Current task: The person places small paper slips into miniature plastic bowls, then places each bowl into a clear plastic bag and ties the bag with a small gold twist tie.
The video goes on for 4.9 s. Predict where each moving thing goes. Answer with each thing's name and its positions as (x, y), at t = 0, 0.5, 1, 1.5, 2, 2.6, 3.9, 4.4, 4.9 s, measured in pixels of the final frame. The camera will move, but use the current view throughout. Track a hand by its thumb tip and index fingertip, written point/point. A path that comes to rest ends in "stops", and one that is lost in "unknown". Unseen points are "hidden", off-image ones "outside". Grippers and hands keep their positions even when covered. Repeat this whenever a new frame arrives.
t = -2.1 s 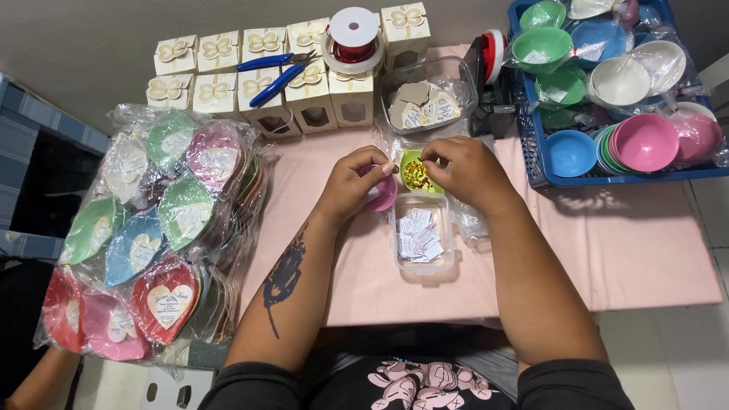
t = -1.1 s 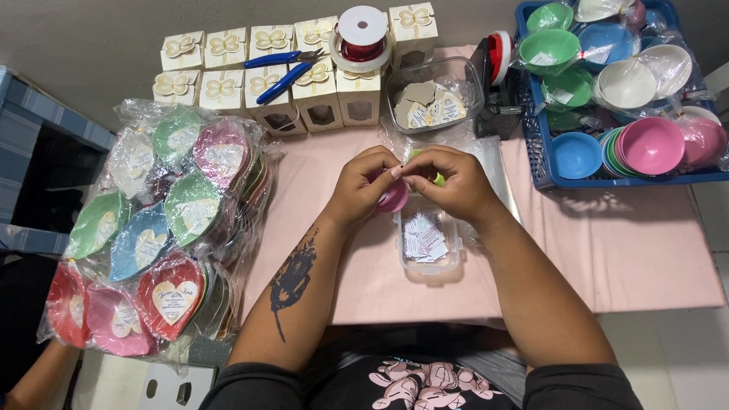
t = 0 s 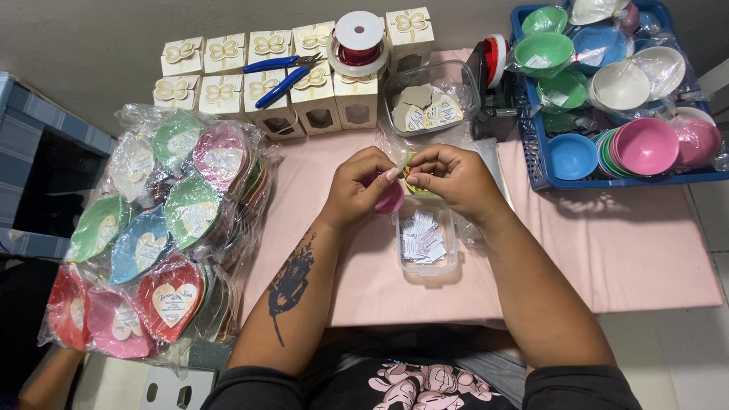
left hand: (397, 171)/(399, 178) (397, 169)/(401, 176) (399, 171)/(405, 174) (395, 166)/(400, 171) (402, 175)/(406, 178) (403, 178)/(401, 173) stops
right hand: (408, 181)/(410, 161) (406, 179)/(406, 164) (410, 176)/(410, 164) (415, 164)/(414, 155) (410, 171)/(410, 166) (407, 179)/(405, 172) (409, 178)/(405, 164) (412, 173)/(410, 160) (413, 173)/(413, 163)

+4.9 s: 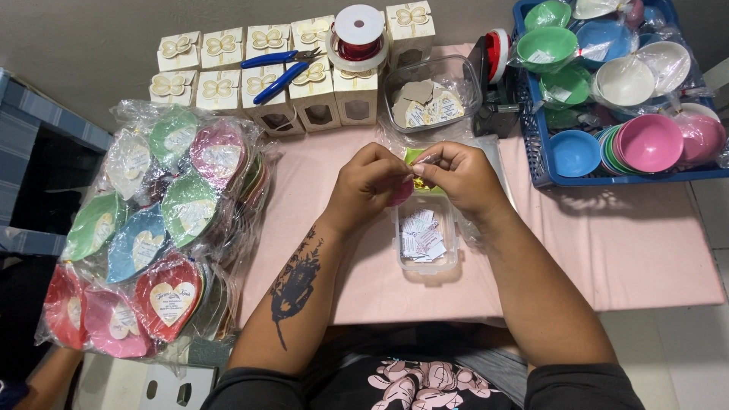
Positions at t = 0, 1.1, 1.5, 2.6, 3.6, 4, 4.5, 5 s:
right hand: (414, 169)/(414, 160) (415, 161)/(414, 151) (417, 161)/(414, 155) (410, 176)/(410, 156) (409, 176)/(410, 146) (416, 173)/(415, 151) (413, 175)/(400, 159) (408, 179)/(407, 178)

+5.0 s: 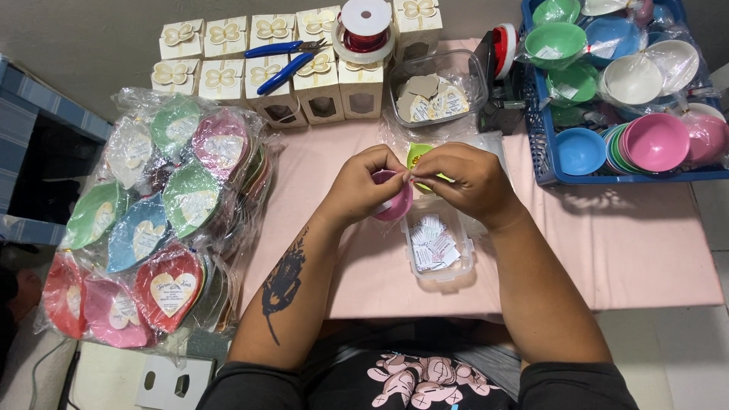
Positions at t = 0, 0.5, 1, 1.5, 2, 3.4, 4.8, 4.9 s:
pink bowl in clear bag: (392, 196) (391, 194) (394, 191) (392, 192) (396, 189) (409, 149) (593, 32) (593, 32)
left hand: (405, 180)/(405, 177) (406, 179)/(405, 176) (407, 170)/(407, 173) (404, 171)/(404, 169) (408, 167)/(402, 158) (383, 147)/(382, 124) (390, 149)/(396, 140) (406, 164)/(409, 153)
right hand: (413, 175)/(411, 174) (412, 175)/(414, 174) (416, 176)/(420, 169) (412, 173)/(419, 168) (415, 168)/(416, 154) (436, 150)/(432, 157) (607, 121)/(609, 111) (558, 178)/(557, 170)

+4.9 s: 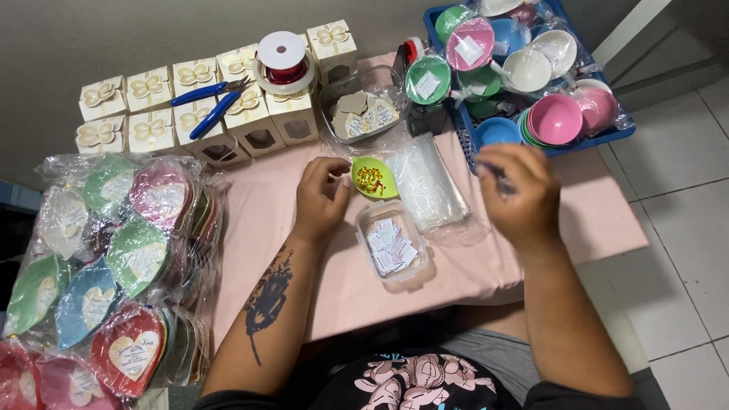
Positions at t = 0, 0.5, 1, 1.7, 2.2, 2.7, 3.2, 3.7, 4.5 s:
green bowl in clear bag: (428, 80) (428, 80) (440, 52) (541, 23) (527, 27) (528, 47) (529, 70) stops
white bowl in clear bag: (526, 69) (526, 69) (526, 69) (526, 69) (504, 73) (526, 61) (522, 40) (558, 19) (527, 12)
left hand: (349, 179)/(350, 168) (355, 185)/(358, 181) (355, 184)/(360, 181) (355, 182)/(357, 180) (354, 184)/(357, 181) stops
right hand: (481, 166)/(479, 160) (447, 111)/(439, 106) (449, 82)/(444, 72) (547, 66)/(546, 38) (494, 95)/(510, 78) (555, 34)/(557, 47) (554, 34)/(545, 24) (592, 9)/(593, 35) (563, 17)/(551, 31)

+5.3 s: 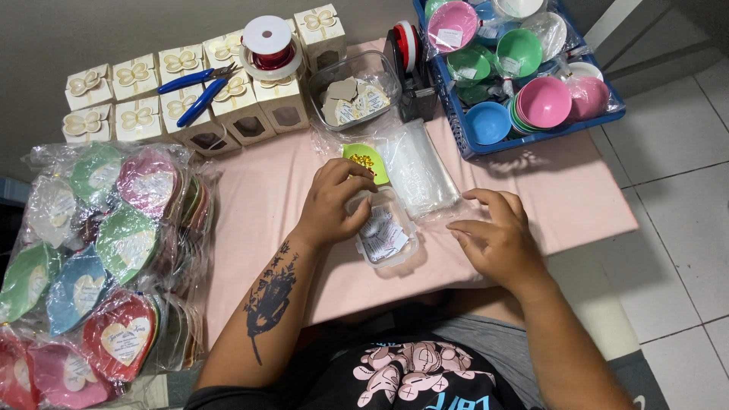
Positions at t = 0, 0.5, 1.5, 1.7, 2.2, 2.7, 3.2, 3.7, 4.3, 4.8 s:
clear plastic bag: hidden hidden hidden hidden hidden hidden hidden (443, 193) (446, 199) (536, 234)
left hand: (372, 197)/(374, 192) (382, 206)/(385, 200) (437, 225)/(436, 192) (435, 201)/(435, 185) (434, 194)/(434, 185) (434, 194)/(432, 186) (435, 193)/(433, 184) (441, 208)/(439, 187) (432, 205)/(436, 182) (435, 209)/(433, 183)
right hand: (457, 230)/(453, 226) (449, 209)/(445, 204) (460, 209)/(459, 204) (457, 208)/(459, 200) (452, 200)/(453, 194) (456, 199)/(447, 196) (448, 192)/(446, 196) (455, 197)/(458, 202) (452, 206)/(452, 208) (569, 208)/(563, 207)

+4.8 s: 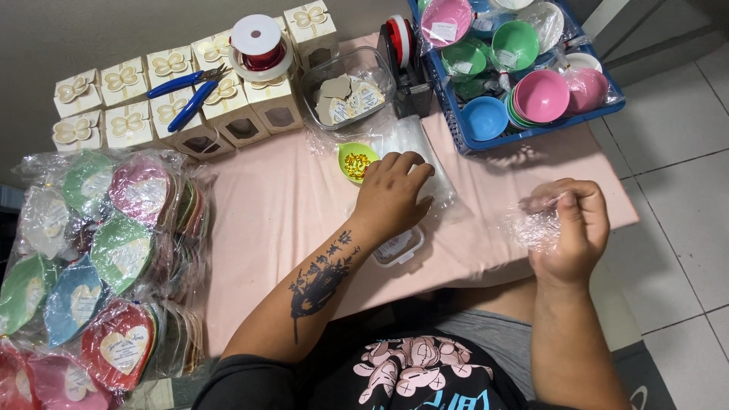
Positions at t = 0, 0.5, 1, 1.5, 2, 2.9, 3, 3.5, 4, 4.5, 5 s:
clear plastic bag: (531, 224) (393, 191) (345, 172) (336, 168) (335, 169) (332, 170) (332, 171) (322, 171) (274, 167) (287, 155) (300, 179)
small blue bowl: (483, 118) (483, 118) (483, 118) (483, 118) (483, 118) (467, 125) (467, 124) (457, 107) (328, 142) (328, 153) (317, 140)
left hand: (428, 201)/(427, 174) (396, 189)/(403, 168) (332, 163)/(339, 171) (326, 162)/(331, 170) (329, 164)/(331, 169) (331, 170)/(333, 174) (332, 171)/(334, 175) (331, 170)/(332, 175) (293, 154)/(310, 160) (291, 152)/(308, 157) (314, 157)/(318, 162)
right hand: (563, 196)/(557, 196) (429, 162)/(430, 168) (401, 174)/(421, 134) (470, 85)/(468, 93) (468, 88)/(470, 103) (483, 100)/(472, 105) (487, 98)/(472, 104) (481, 83)/(477, 86) (373, 122)/(359, 112) (369, 145)/(360, 133) (361, 131)/(353, 116)

